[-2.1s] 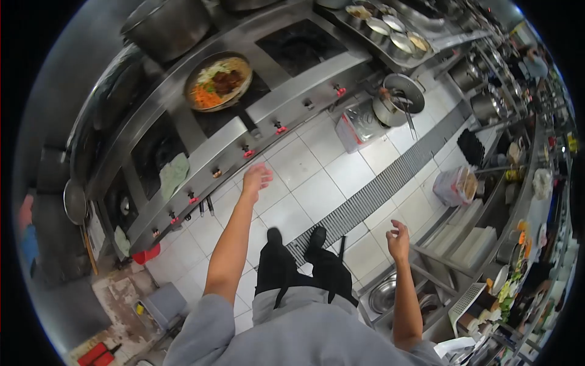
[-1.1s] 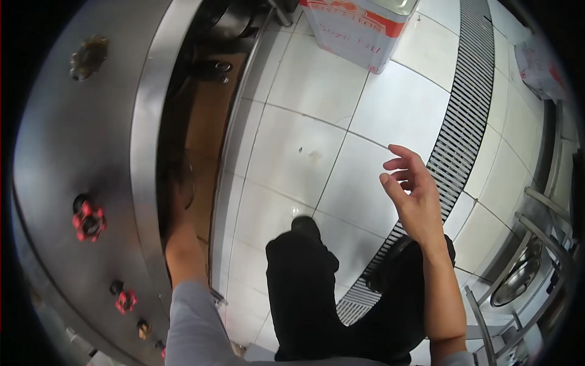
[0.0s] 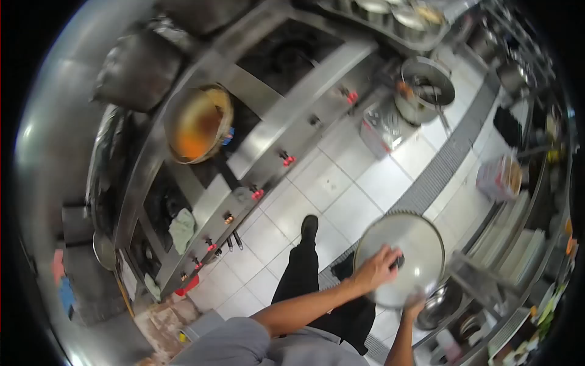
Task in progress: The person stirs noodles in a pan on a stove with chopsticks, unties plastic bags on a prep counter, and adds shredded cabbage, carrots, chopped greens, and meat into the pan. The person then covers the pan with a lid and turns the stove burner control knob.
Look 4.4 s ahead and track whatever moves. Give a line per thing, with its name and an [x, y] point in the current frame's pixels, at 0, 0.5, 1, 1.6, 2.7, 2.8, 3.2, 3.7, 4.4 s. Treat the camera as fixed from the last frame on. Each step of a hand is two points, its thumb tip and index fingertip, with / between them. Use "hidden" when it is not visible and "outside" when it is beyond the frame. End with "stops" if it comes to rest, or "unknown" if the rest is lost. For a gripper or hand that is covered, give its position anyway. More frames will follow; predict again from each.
glass pan lid with black knob: [399, 260] [217, 150] [209, 128] [203, 124] hidden hidden hidden hidden [191, 128]
left hand: [394, 270]/[398, 254] [183, 150]/[180, 135] [188, 118]/[185, 108] [179, 106]/[174, 93] [514, 171]/[520, 163] [552, 187]/[564, 168] [565, 193]/[556, 196] [549, 155]/[541, 148] [526, 180]/[518, 179]
right hand: [414, 295]/[419, 287] [422, 294]/[428, 287] [419, 248]/[428, 238] [441, 266]/[442, 259] [512, 292]/[522, 279] [523, 274]/[534, 270] unknown

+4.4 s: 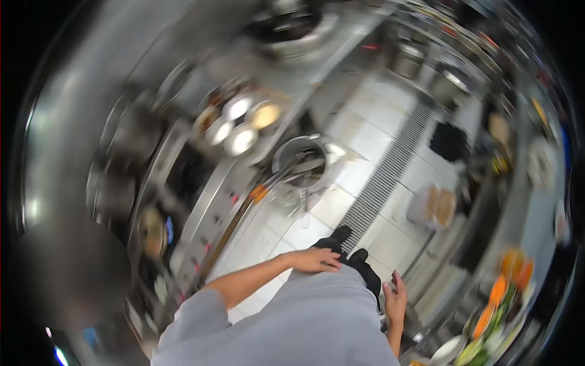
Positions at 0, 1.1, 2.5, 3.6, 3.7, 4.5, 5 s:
left hand: [334, 273]/[341, 266] [206, 273]/[213, 273] [195, 267]/[199, 266] [195, 267]/[199, 266] [195, 267]/[199, 266] [202, 269]/[206, 271] [262, 346]/[266, 343]
right hand: [386, 284]/[396, 273] [402, 294]/[406, 290] [331, 300]/[337, 294] [331, 299]/[338, 293] [331, 299]/[338, 293] [335, 296]/[336, 282] [270, 342]/[269, 340]

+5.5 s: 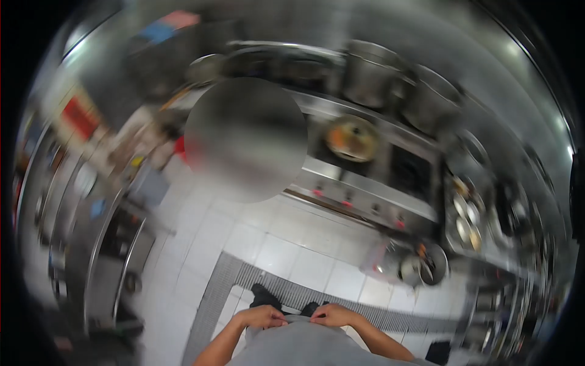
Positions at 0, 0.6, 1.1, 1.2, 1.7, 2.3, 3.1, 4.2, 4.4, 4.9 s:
left hand: [283, 326]/[285, 325] [203, 307]/[211, 303] [176, 271]/[183, 272] [168, 268]/[178, 271] [145, 284]/[154, 285] [127, 318]/[135, 317] [129, 351]/[133, 347] outside outside unknown
right hand: [314, 323]/[311, 322] [210, 287]/[213, 288] [175, 255]/[182, 254] [172, 256]/[179, 255] [142, 273]/[145, 275] [123, 309]/[127, 311] [123, 350]/[127, 352] outside outside unknown

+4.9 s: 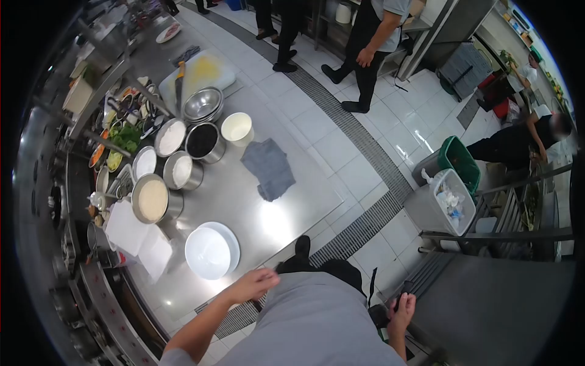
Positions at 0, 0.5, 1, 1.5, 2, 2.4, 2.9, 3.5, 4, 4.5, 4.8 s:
left hand: [279, 280]/[277, 284] [311, 308]/[312, 302] [357, 264]/[351, 267] [367, 231]/[368, 236] [310, 325]/[318, 321] [262, 351]/[265, 343] outside [152, 365]/[154, 362] [117, 342]/[122, 338] [105, 333]/[105, 329] [90, 333]/[89, 334]
right hand: [409, 294]/[404, 299] [444, 247]/[443, 251] [457, 205]/[458, 206] [393, 220]/[383, 214] [327, 325]/[320, 325] [273, 352]/[270, 354] outside outside [120, 344]/[119, 346] [106, 333]/[107, 332] [102, 326]/[104, 324]

